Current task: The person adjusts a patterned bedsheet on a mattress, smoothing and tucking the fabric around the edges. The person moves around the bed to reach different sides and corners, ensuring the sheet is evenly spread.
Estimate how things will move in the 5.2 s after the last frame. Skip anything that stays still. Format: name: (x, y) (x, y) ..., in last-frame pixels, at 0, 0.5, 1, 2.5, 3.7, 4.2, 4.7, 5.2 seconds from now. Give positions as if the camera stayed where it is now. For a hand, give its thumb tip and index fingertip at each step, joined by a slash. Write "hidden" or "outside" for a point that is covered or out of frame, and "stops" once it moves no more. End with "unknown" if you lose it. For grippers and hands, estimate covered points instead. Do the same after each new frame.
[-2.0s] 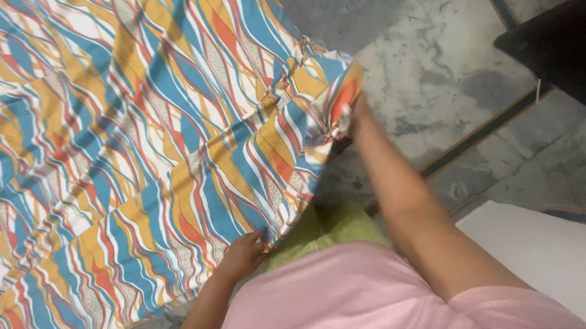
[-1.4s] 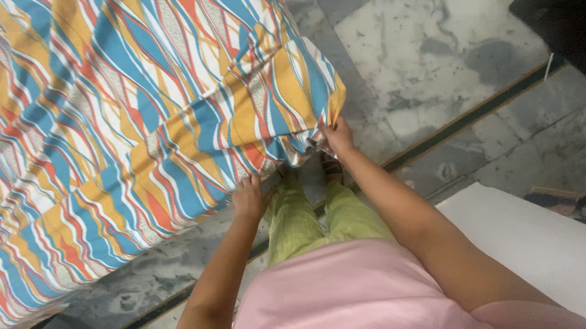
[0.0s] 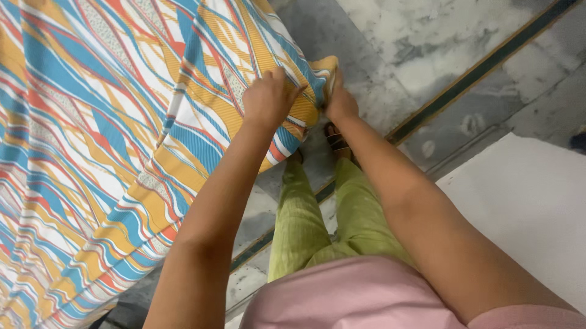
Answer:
colorful wavy-patterned bedsheet: (119, 128) (121, 111) (118, 114) (90, 92) (140, 142) (77, 192) stops
left hand: (302, 86)/(278, 81) (282, 40)/(278, 47) (310, 50)/(302, 48) (307, 78)/(299, 72) (315, 109)/(322, 97) (280, 227)/(282, 209) (225, 312)/(211, 315) outside
right hand: (324, 104)/(339, 70) (336, 62)/(347, 48) (345, 69)/(350, 57) (291, 87)/(299, 69) (319, 52)/(312, 43) (309, 164)/(292, 162) (234, 267)/(220, 268) outside

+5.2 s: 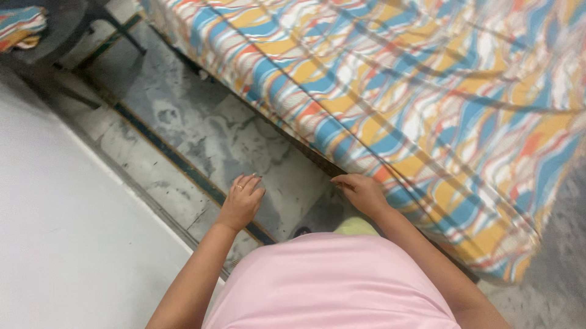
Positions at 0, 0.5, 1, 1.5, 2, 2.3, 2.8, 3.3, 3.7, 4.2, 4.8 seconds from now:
colorful wavy-patterned bedsheet: (421, 96) (421, 96) (421, 96) (421, 96) (421, 96) outside (220, 1) outside outside outside outside
left hand: (259, 195)/(262, 190) (192, 125)/(195, 112) (133, 122)/(133, 113) (52, 32)/(54, 23) outside outside outside outside outside outside/(173, 0) outside
right hand: (341, 186)/(335, 179) (267, 115)/(259, 114) (175, 59)/(168, 61) (138, 7)/(134, 8) (147, 8)/(150, 12) (153, 24)/(158, 27) (158, 28)/(162, 39) (148, 14)/(149, 29) (135, 23)/(136, 29) (131, 35)/(128, 39) (128, 18)/(129, 27)

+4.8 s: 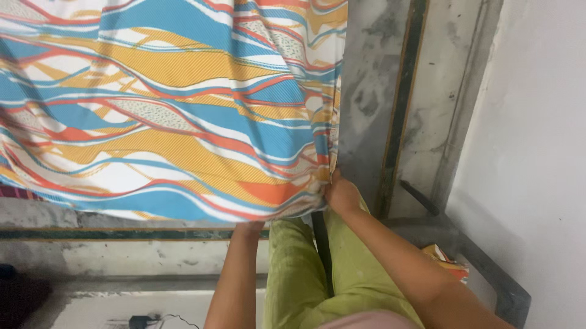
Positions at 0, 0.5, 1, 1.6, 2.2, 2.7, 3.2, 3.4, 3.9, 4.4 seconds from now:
colorful wavy-patterned bedsheet: (174, 105) (115, 92) (135, 95) (117, 104) (18, 50) outside outside outside outside outside
left hand: (253, 186)/(260, 174) (236, 225)/(240, 206) (258, 195)/(258, 186) (221, 208)/(192, 186) (177, 272)/(152, 245) outside outside outside outside outside
right hand: (324, 186)/(333, 178) (228, 198)/(230, 188) (259, 194)/(260, 185) (272, 186)/(271, 179) (256, 208)/(234, 173) (253, 204)/(230, 162) (87, 166)/(96, 154) outside/(6, 133) outside (25, 235)/(35, 231)

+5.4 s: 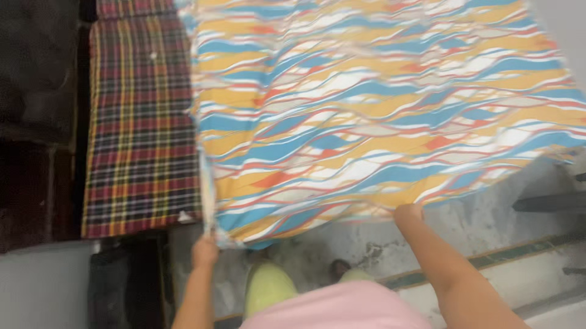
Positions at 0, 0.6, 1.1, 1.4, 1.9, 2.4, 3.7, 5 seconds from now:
colorful wavy-patterned bedsheet: (375, 105) (347, 106) (344, 96) (310, 96) (271, 94) (250, 116) (232, 121) (221, 138)
left hand: (216, 227)/(214, 237) (234, 212)/(239, 216) (221, 135)/(223, 136) (148, 184)/(146, 186) (179, 232)/(177, 234) (106, 166)/(139, 167) (143, 217)/(144, 203) (148, 254)/(150, 250)
right hand: (394, 214)/(396, 211) (251, 194)/(255, 194) (216, 248)/(222, 244) (225, 258)/(232, 250) (153, 208)/(167, 196) (104, 234)/(126, 238) (127, 162)/(137, 157) (136, 185)/(136, 184)

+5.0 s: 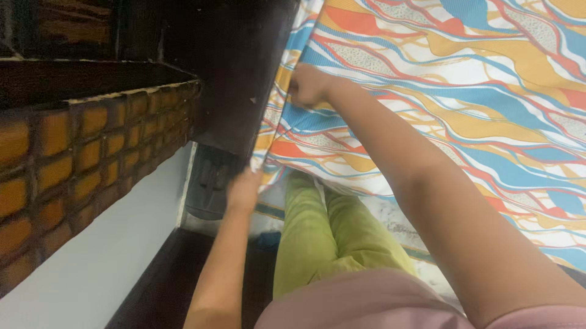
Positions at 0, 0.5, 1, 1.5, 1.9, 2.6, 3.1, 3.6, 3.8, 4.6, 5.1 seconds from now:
colorful wavy-patterned bedsheet: (453, 101) (440, 90) (424, 79) (433, 69) (445, 62) (445, 59) (472, 79) (471, 120) outside stops
left hand: (256, 180)/(257, 173) (260, 160)/(256, 159) (264, 151)/(262, 142) (264, 148)/(259, 144) (277, 160)/(279, 151) (316, 171)/(312, 164) (317, 162)/(310, 151) (303, 187)/(299, 177) (290, 182)/(293, 177) (471, 245)/(472, 241) outside
right hand: (294, 98)/(290, 91) (277, 88)/(278, 75) (276, 71)/(274, 57) (278, 64)/(270, 51) (291, 82)/(277, 70) (293, 79)/(284, 73) (315, 140)/(308, 112) (369, 195)/(372, 172) (407, 226)/(428, 211) outside outside

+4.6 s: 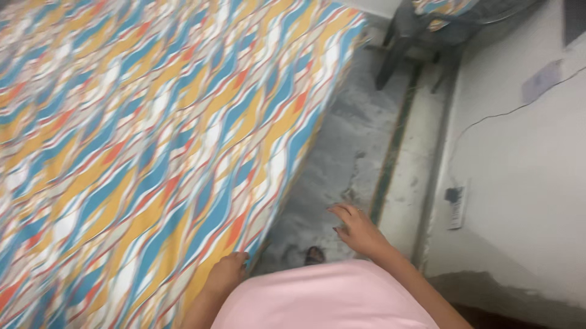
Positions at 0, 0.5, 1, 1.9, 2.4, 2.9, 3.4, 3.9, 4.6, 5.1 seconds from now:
left hand: (245, 265)/(248, 258) (316, 154)/(325, 138) (365, 64)/(365, 58) (356, 6)/(353, 6) outside outside outside outside outside outside
right hand: (338, 231)/(331, 210) (371, 123)/(363, 108) (417, 55)/(413, 44) outside outside outside outside outside outside outside

